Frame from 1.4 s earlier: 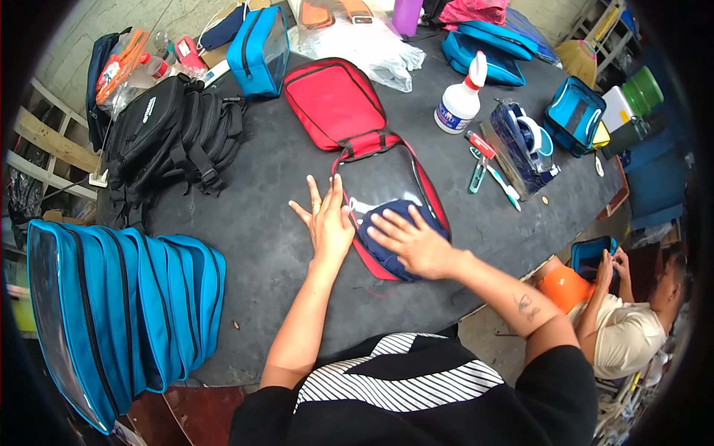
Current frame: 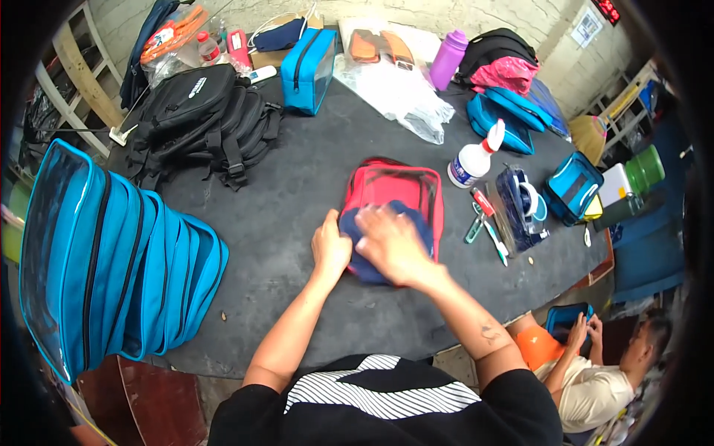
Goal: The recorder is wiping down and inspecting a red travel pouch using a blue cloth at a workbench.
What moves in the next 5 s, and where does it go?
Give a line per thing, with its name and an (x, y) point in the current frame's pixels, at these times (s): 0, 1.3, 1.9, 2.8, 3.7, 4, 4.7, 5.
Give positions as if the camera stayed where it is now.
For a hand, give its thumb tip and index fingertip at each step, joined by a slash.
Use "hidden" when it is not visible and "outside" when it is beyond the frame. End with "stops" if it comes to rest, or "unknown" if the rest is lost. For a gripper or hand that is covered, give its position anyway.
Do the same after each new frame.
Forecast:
red pouch with clear panel: (394, 206) (380, 215) (383, 203) (377, 199) (371, 179) (376, 178) (369, 191) (371, 186)
navy blue cloth: (387, 240) (384, 176) (378, 226) (455, 276) (474, 276) stops
small green thread snips: (474, 229) (474, 229) (474, 229) (474, 229) (471, 232) (469, 231) (440, 241) (422, 247)
left hand: (340, 217)/(335, 219) (345, 218)/(339, 217) (340, 219)/(336, 218) (327, 205)/(329, 208) (334, 197)/(343, 202) (358, 217)/(355, 198) (372, 234)/(365, 224) (376, 235)/(371, 222)
right hand: (365, 243)/(369, 211) (370, 162)/(404, 153) (353, 229)/(359, 203) (451, 268)/(465, 240) (475, 232)/(467, 223) (474, 228)/(472, 227) (434, 246)/(438, 240) (410, 250)/(422, 243)

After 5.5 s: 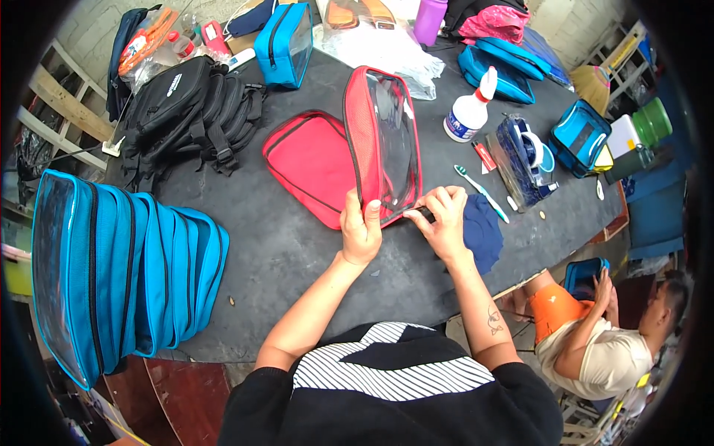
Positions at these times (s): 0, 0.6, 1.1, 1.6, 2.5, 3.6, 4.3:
red pouch with clear panel: (359, 153) (350, 162) stops
small green thread snips: (417, 209) (427, 205) (412, 211) (409, 211) (409, 212) (406, 210) (421, 225)
left hand: (375, 200)/(367, 187) (351, 191)/(341, 186) (358, 193)/(349, 189) (365, 194)/(353, 187) (362, 194)/(352, 189) (365, 198)/(357, 195) (382, 224)/(365, 208)
right hand: (407, 215)/(421, 205) (413, 207)/(423, 205) (403, 217)/(414, 206) (405, 220)/(414, 208) (403, 219)/(411, 209) (402, 222)/(408, 209) (421, 235)/(431, 230)

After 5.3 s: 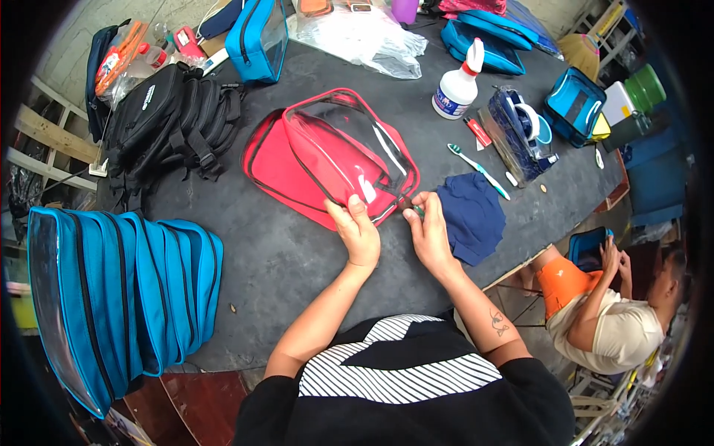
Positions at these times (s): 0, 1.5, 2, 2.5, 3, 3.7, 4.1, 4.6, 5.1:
red pouch with clear panel: (334, 159) (332, 158) (332, 154) (336, 155) (370, 147) stops
small green thread snips: (412, 205) (415, 205) (406, 198) (403, 190) (404, 198) (415, 198) stops
left hand: (352, 197)/(341, 193) (348, 198)/(338, 193) (352, 198)/(344, 196) (338, 176)/(335, 171) (365, 154)/(363, 156) (372, 142)/(355, 133) (372, 139)/(357, 132) (373, 141)/(357, 133) (372, 140)/(360, 139)
right hand: (407, 212)/(416, 201) (408, 205)/(423, 196) (406, 207)/(418, 196) (400, 198)/(408, 189) (397, 207)/(408, 195) (404, 204)/(414, 194) stops

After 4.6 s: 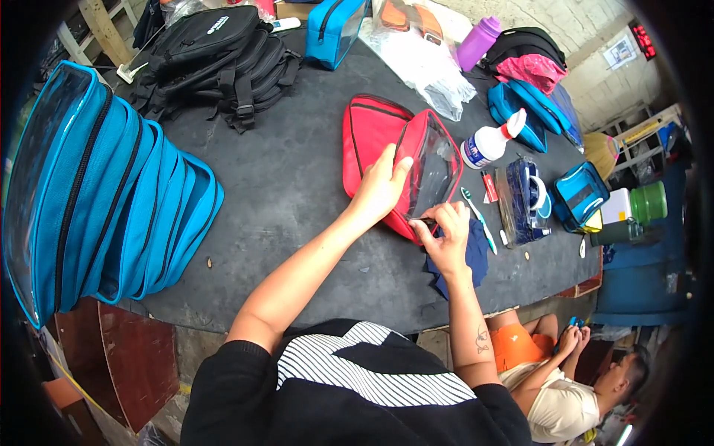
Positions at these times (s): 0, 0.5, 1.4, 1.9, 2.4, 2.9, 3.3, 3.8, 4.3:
small green thread snips: (425, 222) (424, 223) (446, 211) (411, 220) (417, 223) (421, 222) (421, 222) (419, 215) (416, 215)
left hand: (408, 158)/(393, 146) (408, 157)/(395, 152) (378, 162)/(361, 142) (387, 228)/(382, 185) (395, 224)/(391, 190) (397, 222)/(393, 188) (396, 223)/(392, 189) (397, 224)/(396, 190) (392, 223)/(391, 195)
right hand: (411, 224)/(426, 221) (413, 223)/(426, 219) (435, 211)/(438, 209) (406, 221)/(414, 216) (411, 223)/(422, 219) (413, 223)/(424, 221) (413, 223)/(424, 220) (411, 221)/(421, 214) (406, 226)/(417, 222)

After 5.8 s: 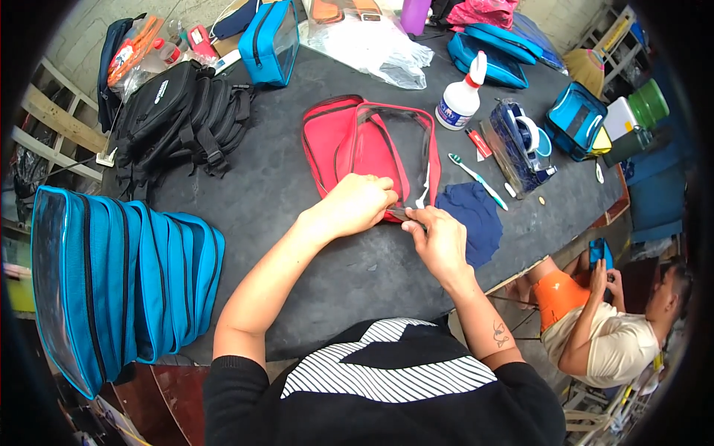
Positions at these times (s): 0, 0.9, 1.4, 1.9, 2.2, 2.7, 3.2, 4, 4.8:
right hand: (407, 225)/(411, 213) (404, 221)/(407, 214) (403, 220)/(407, 214) (403, 221)/(408, 214) (404, 220)/(409, 211) (402, 217)/(407, 210) (408, 194)/(401, 184) (400, 201)/(405, 193) (400, 202)/(406, 193)

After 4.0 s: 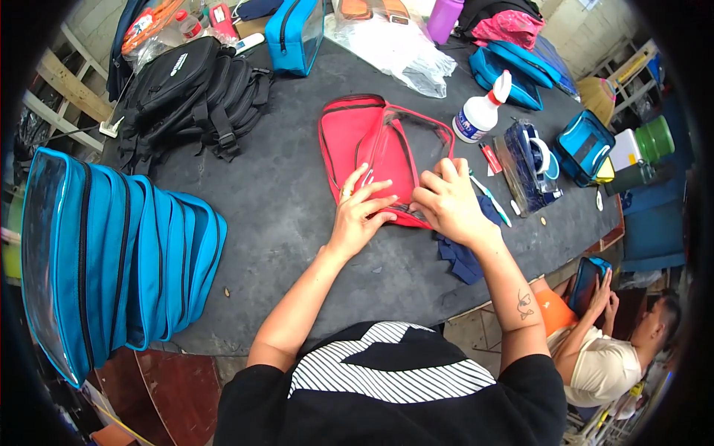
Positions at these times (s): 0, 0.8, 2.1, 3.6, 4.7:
small green thread snips: (416, 210) (413, 208) (423, 214) (434, 214) (424, 215)
right hand: (413, 207)/(420, 199) (413, 207)/(420, 199) (427, 216)/(434, 209) (426, 218)/(441, 211) (424, 223)/(433, 208)

